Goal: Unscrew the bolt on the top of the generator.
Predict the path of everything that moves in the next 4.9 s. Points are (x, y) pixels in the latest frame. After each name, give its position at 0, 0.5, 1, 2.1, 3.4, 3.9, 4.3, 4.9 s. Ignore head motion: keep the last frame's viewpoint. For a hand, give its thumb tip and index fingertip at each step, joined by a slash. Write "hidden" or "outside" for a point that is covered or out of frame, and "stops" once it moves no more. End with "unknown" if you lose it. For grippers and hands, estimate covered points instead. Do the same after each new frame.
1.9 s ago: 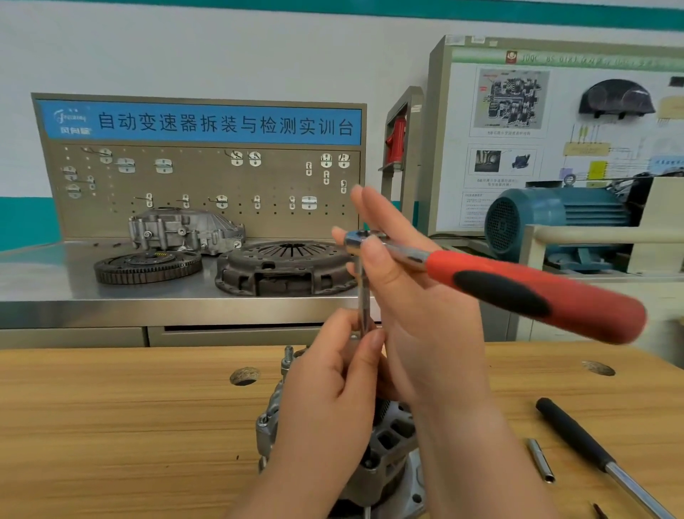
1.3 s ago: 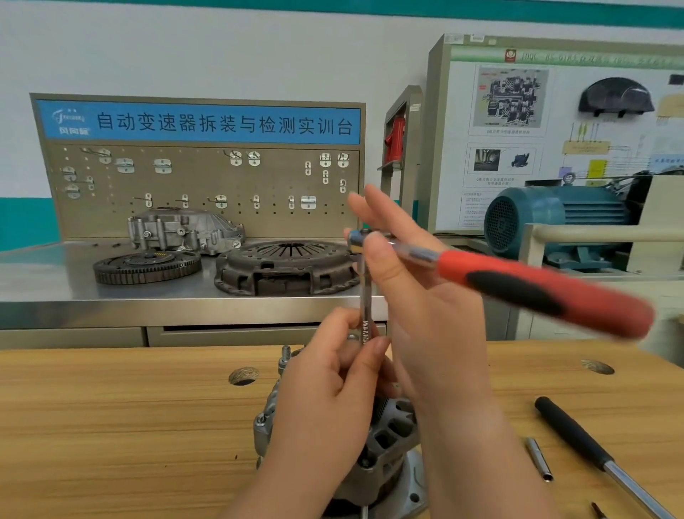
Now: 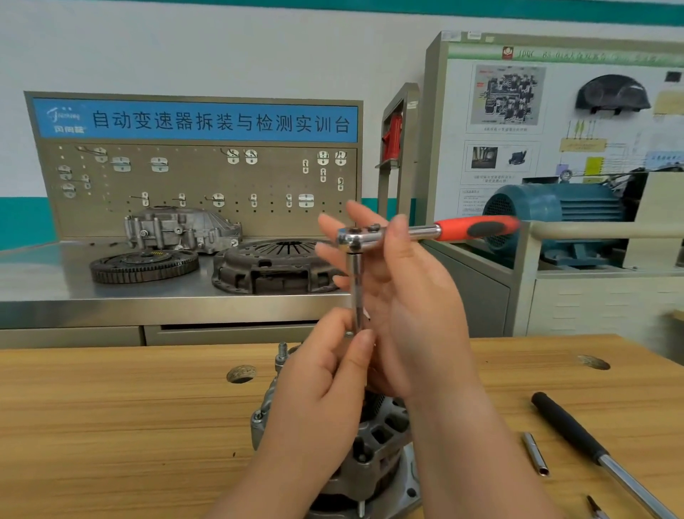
red-handled ratchet wrench with extension bar: (425, 232) (442, 237) (450, 241) (453, 242) (458, 252) (448, 255) (456, 244) (461, 260)
right hand: (390, 214)/(334, 209) (380, 214)/(342, 204) (362, 217)/(344, 196) (371, 221)/(351, 200) (371, 229)/(358, 196) (355, 226)/(350, 187) (362, 220)/(345, 194) (365, 230)/(353, 187)

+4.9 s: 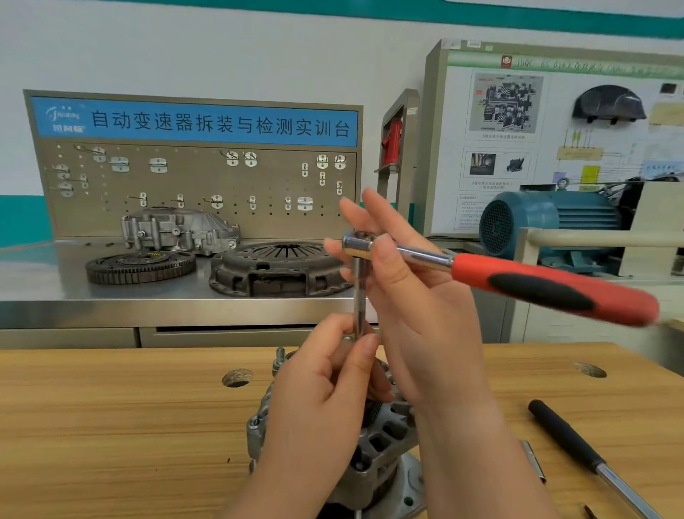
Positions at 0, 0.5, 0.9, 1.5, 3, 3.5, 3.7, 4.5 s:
red-handled ratchet wrench with extension bar: (462, 268) (458, 261) (461, 261) (452, 256) (424, 238) (418, 237) (441, 242) (422, 238)
right hand: (366, 236)/(355, 193) (356, 235)/(345, 200) (361, 230)/(354, 191) (354, 230)/(343, 195) (383, 224)/(335, 217) (389, 222)/(337, 220) (361, 230)/(339, 208) (401, 225)/(335, 223)

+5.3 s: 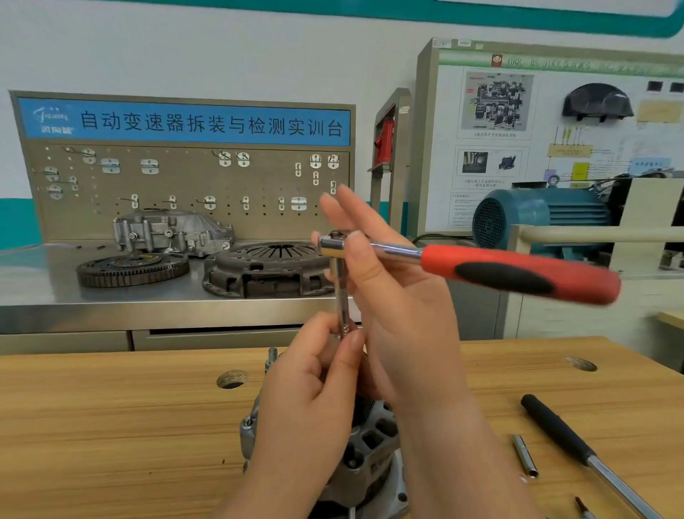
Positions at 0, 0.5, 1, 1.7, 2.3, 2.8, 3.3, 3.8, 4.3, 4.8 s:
red-handled ratchet wrench with extension bar: (436, 259) (435, 258) (445, 256) (411, 236) (414, 235) (430, 241) (437, 242) (450, 252) (456, 260) (454, 276)
left hand: (359, 334)/(372, 342) (359, 330)/(373, 337) (368, 329)/(380, 335) (365, 335)/(383, 332) (362, 332)/(381, 335) (359, 335)/(386, 334) (360, 334)/(382, 340) (359, 330)/(376, 353) (362, 338)/(381, 349) (366, 341)/(381, 346)
right hand: (344, 238)/(330, 194) (345, 238)/(328, 203) (356, 229)/(340, 199) (382, 222)/(317, 224) (367, 221)/(326, 215) (367, 231)/(336, 217) (362, 233)/(333, 208) (351, 233)/(338, 204) (357, 233)/(343, 194) (351, 243)/(341, 192)

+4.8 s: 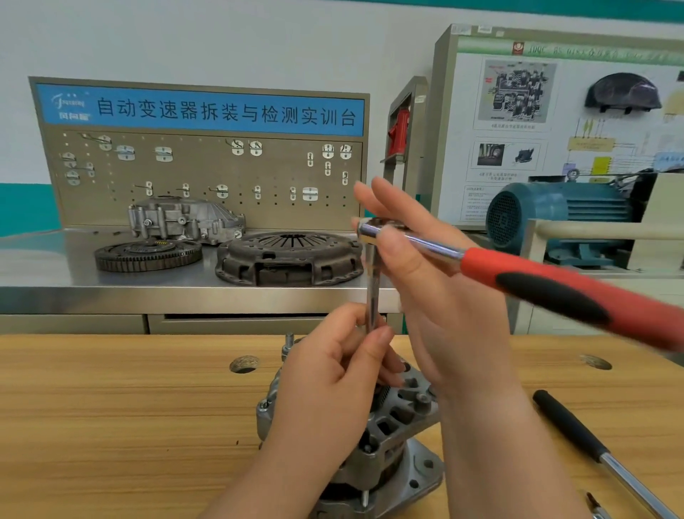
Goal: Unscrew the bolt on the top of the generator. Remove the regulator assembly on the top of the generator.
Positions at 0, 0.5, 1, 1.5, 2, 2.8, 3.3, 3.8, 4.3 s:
red-handled ratchet wrench with extension bar: (479, 265) (438, 227) (321, 119) (301, 105) (309, 117) (327, 119) (343, 125) (325, 126) (319, 133)
small steel bolt: hidden hidden (366, 391) (361, 391) (362, 392) (409, 370) (458, 462) outside outside
short chrome socket: hidden (369, 380) (276, 307) (252, 302) (258, 307) (267, 313) (285, 328) (265, 322) (257, 321)
left hand: (383, 329)/(399, 335) (377, 327)/(407, 326) (261, 256)/(292, 262) (239, 240)/(266, 250) (243, 244)/(271, 252) (251, 247)/(283, 255) (268, 258)/(298, 265) (249, 254)/(278, 259) (244, 254)/(272, 262)
right hand: (376, 229)/(366, 177) (420, 211)/(337, 222) (345, 337)/(353, 339) (354, 389)/(356, 394) (352, 382)/(356, 389) (399, 346)/(407, 360) (469, 493)/(470, 500) (441, 353)/(447, 350) (309, 427)/(342, 311)

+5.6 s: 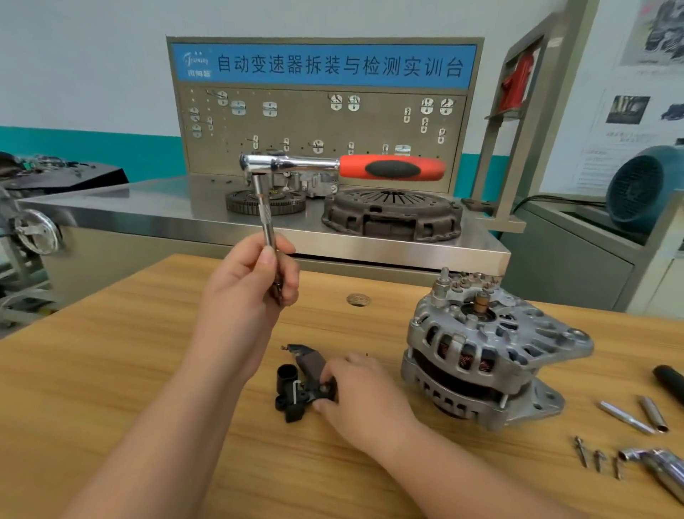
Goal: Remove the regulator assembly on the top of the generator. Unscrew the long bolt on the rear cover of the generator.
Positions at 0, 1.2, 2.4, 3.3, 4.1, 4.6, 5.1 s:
red-handled ratchet wrench with extension bar: (336, 165) (267, 160) (287, 180) (658, 240) outside outside outside
black and brown voltage regulator: (303, 382) (321, 343) stops
grey metal rectifier plate with terminals: (467, 285) (281, 316) (287, 346) (280, 345) stops
short chrome socket: (278, 293) (229, 296) (244, 304) hidden (650, 413) (639, 451) (647, 441)
left hand: (271, 249)/(296, 252) (223, 249)/(242, 247) (241, 261)/(260, 261) (536, 345)/(562, 365) (638, 412)/(634, 402) (633, 423)/(627, 422) (622, 414)/(623, 408)
right hand: (311, 392)/(316, 369) (255, 347)/(254, 314) (293, 355)/(289, 344) (610, 224)/(638, 269) outside outside outside

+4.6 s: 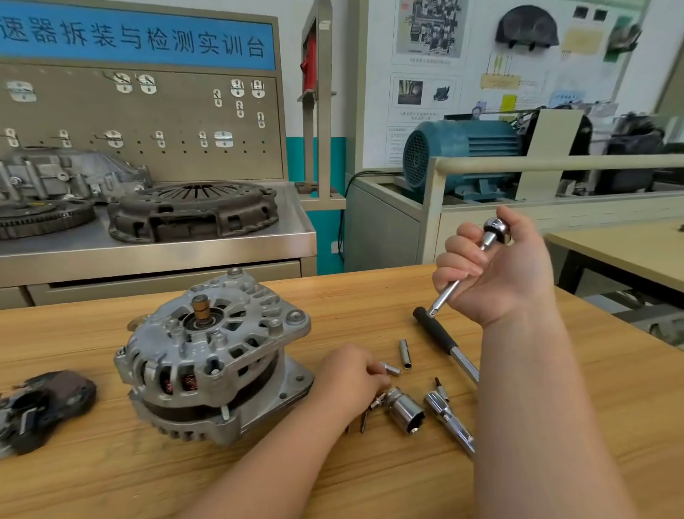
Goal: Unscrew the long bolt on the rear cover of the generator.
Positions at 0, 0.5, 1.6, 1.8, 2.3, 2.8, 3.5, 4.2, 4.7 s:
red-handled ratchet wrench with extension bar: (495, 230) (499, 231) (486, 206) (503, 207) (483, 211) (456, 219) (436, 172) (309, 203) (270, 185)
long chrome socket: (389, 369) (389, 370) (367, 289) (374, 291) (376, 294) (346, 288) (334, 291) (204, 349) (172, 357)
left hand: (385, 370)/(386, 369) (384, 363)/(387, 356) (375, 283)/(377, 286) (372, 281)/(382, 284) (374, 274)/(379, 292) (339, 274)/(341, 301) (301, 279)/(314, 260) (228, 398)/(222, 310) (224, 389)/(225, 313)
right hand: (493, 206)/(481, 237) (498, 208)/(483, 236) (493, 179)/(467, 208) (511, 180)/(482, 207) (487, 184)/(468, 226) (458, 194)/(436, 239) (445, 151)/(415, 197) (252, 152)/(211, 209) (155, 163)/(137, 179)

